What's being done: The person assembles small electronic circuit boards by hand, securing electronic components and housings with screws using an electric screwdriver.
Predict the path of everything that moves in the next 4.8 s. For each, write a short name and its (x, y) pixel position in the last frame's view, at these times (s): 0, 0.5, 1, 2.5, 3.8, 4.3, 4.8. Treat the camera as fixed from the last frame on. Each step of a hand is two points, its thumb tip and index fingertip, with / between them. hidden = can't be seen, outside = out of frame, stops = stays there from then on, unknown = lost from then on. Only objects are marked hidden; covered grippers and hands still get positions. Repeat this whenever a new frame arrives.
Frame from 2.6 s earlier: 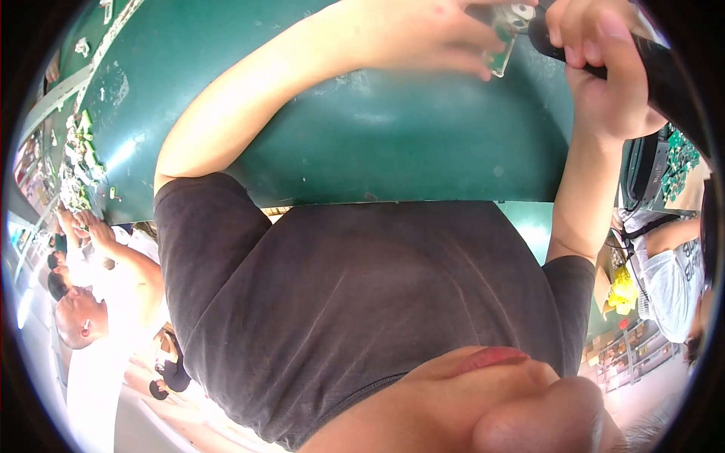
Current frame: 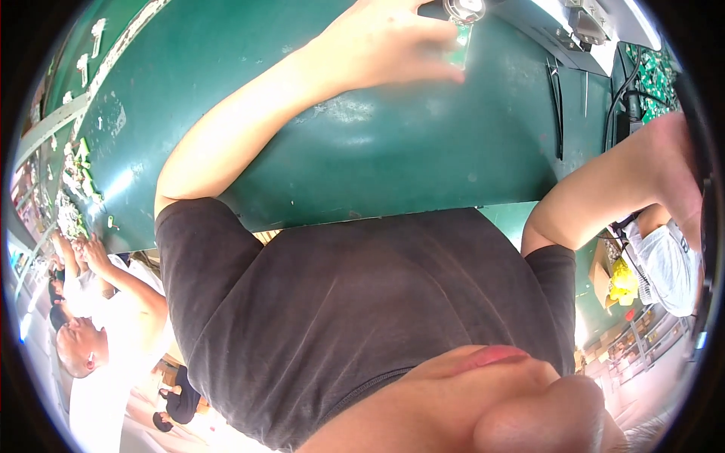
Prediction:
black electric screwdriver: hidden hidden (624, 93) (603, 23) hidden hidden (607, 72)
clear housing with green circuit board: (461, 29) (466, 37) (476, 46) hidden hidden hidden hidden
clear housing with green circuit board: hidden hidden hidden hidden (456, 30) (458, 49) (462, 53)
left hand: (453, 73)/(446, 42) (453, 72)/(447, 47) (463, 84)/(457, 58) outside (448, 53)/(455, 30) (440, 87)/(447, 59) (446, 87)/(453, 60)

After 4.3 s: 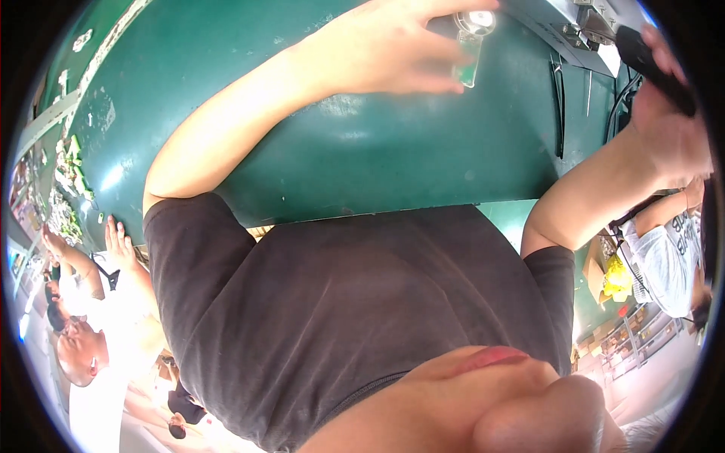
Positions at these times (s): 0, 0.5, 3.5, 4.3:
black electric screwdriver: hidden (637, 94) (680, 123) (625, 91)
left hand: (449, 83)/(458, 55) (456, 85)/(464, 56) (476, 102)/(487, 65) (474, 100)/(485, 70)

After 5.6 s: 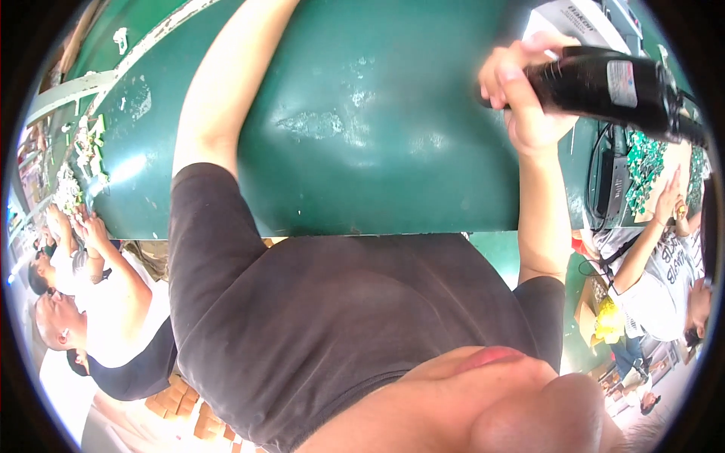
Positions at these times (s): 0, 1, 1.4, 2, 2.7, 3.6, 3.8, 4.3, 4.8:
black electric screwdriver: (589, 86) (585, 88) (576, 82) (569, 78) (581, 87) (573, 82) (574, 81) (577, 81) (585, 77)
right hand: (505, 67)/(527, 39) (489, 67)/(517, 52) (483, 63)/(511, 46) (490, 59)/(514, 43) (501, 65)/(525, 52) (499, 66)/(518, 49) (499, 65)/(517, 48) (510, 67)/(530, 31) (506, 64)/(546, 11)

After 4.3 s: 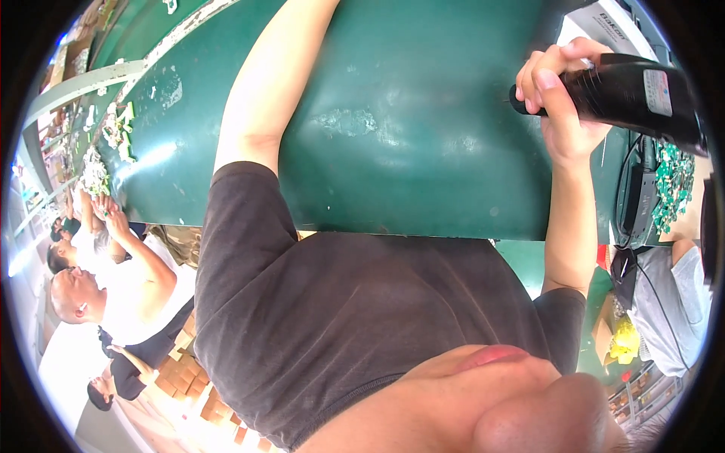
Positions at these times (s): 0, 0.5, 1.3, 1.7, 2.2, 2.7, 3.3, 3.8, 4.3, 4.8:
black electric screwdriver: (614, 94) (621, 88) (614, 113) (610, 127) (578, 114) (578, 113) (566, 93) (595, 105) (613, 76) (687, 191)
clear housing with green circuit board: hidden hidden (503, 76) (502, 97) (500, 100) (483, 93) (477, 89) (484, 82) hidden hidden
left hand: outside outside (484, 130)/(494, 116) (481, 124)/(489, 102) (480, 131)/(488, 109) (461, 129)/(463, 105) (454, 128)/(456, 104) (469, 111)/(474, 87) unknown
right hand: (544, 73)/(566, 35) (540, 69)/(581, 14) unknown

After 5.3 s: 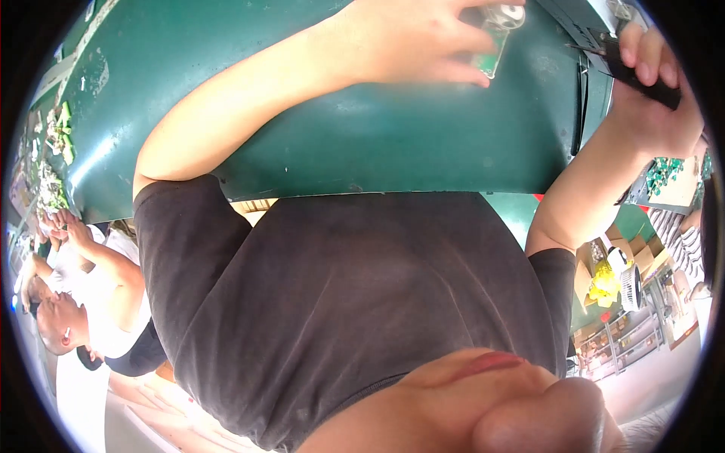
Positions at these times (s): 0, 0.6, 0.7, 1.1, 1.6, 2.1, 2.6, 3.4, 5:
black electric screwdriver: (683, 136) (623, 77) (621, 72) (563, 9) (614, 14) hidden hidden (664, 97) (648, 41)
clear housing with green circuit board: (496, 37) (502, 44) (499, 43) (468, 27) hidden hidden hidden hidden hidden
clear housing with green circuit board: hidden hidden hidden hidden hidden hidden (497, 12) (517, 32) hidden
left hand: (475, 74)/(483, 42) (480, 81)/(481, 50) (477, 80)/(479, 49) (451, 66)/(456, 36) unknown

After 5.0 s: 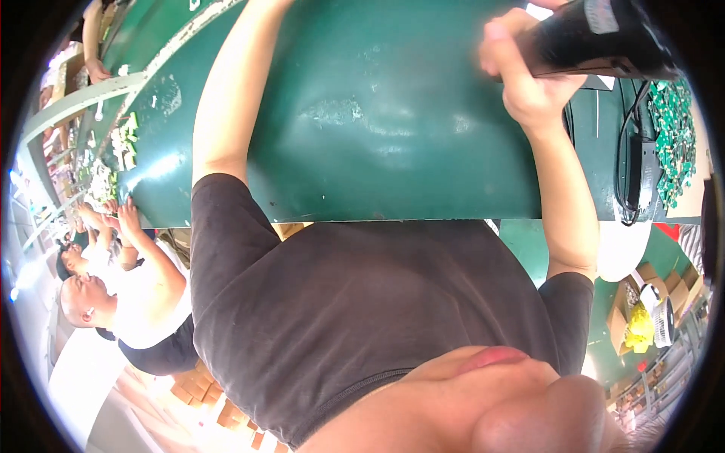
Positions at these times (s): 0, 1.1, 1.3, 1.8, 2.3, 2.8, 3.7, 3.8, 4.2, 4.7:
black electric screwdriver: (580, 40) (664, 83) (640, 53) (581, 59) (577, 65) (558, 34) (579, 38) (597, 49) (553, 4) (544, 15)
clear housing with green circuit board: hidden (470, 63) (470, 62) (478, 71) (486, 74) (476, 73) (474, 69) (473, 65) outside outside
left hand: outside (456, 96)/(467, 68) (456, 95)/(461, 69) (463, 102)/(466, 79) (472, 104)/(477, 80) (459, 98)/(469, 75) (458, 98)/(468, 76) (455, 91)/(464, 70) outside outside

